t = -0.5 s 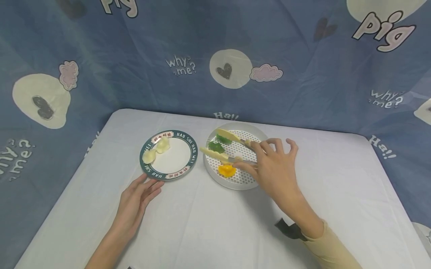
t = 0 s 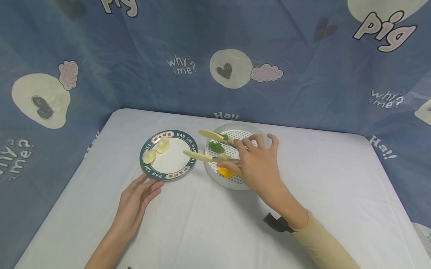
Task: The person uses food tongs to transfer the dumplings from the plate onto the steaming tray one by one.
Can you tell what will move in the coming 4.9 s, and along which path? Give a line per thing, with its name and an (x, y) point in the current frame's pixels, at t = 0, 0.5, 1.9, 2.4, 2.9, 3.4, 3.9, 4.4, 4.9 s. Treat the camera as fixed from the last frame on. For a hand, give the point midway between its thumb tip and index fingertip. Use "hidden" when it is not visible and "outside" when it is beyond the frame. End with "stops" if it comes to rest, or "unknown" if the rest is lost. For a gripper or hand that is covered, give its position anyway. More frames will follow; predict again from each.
yellow-tipped metal tongs: (220, 149) (198, 150) (184, 147) (182, 146) (182, 148) (183, 147) (192, 149) (206, 149) (223, 148)
pale yellow dumpling: (162, 146) (162, 146) (162, 146) (163, 144) (164, 144) (164, 145) (172, 146) (185, 144) (200, 141)
right hand: (219, 153) (199, 152) (184, 149) (182, 147) (182, 148) (184, 149) (193, 152) (206, 151) (222, 150)

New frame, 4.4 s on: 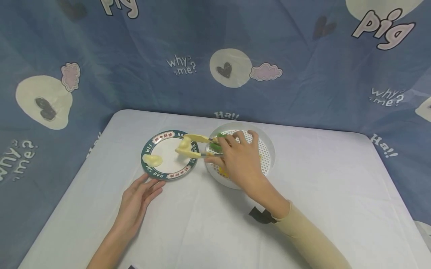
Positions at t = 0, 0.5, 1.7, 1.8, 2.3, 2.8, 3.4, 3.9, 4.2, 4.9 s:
yellow-tipped metal tongs: (206, 148) (224, 147) (245, 143) (245, 142) (244, 143) (232, 145) (202, 152) (184, 156) (178, 159) (178, 162)
pale yellow dumpling: (185, 143) (200, 140) (222, 134) (223, 133) (245, 156) stops
right hand: (207, 150) (223, 149) (246, 147) (246, 147) (243, 147) (231, 149) (203, 155) (185, 160) (178, 161) (176, 161)

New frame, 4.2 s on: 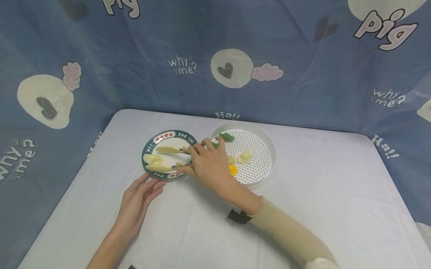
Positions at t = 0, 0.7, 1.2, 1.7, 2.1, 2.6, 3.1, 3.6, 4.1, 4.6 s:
yellow-tipped metal tongs: (179, 159) (179, 162) (187, 157) (212, 151) (230, 148) (242, 145) (234, 147) (209, 155) (198, 162) (193, 175)
pale yellow dumpling: (153, 159) (153, 159) (161, 155) (185, 148) (202, 139) (217, 149) (216, 158) stops
right hand: (179, 161) (177, 160) (188, 158) (211, 153) (230, 151) (242, 148) (233, 150) (211, 158) (199, 168) (193, 180)

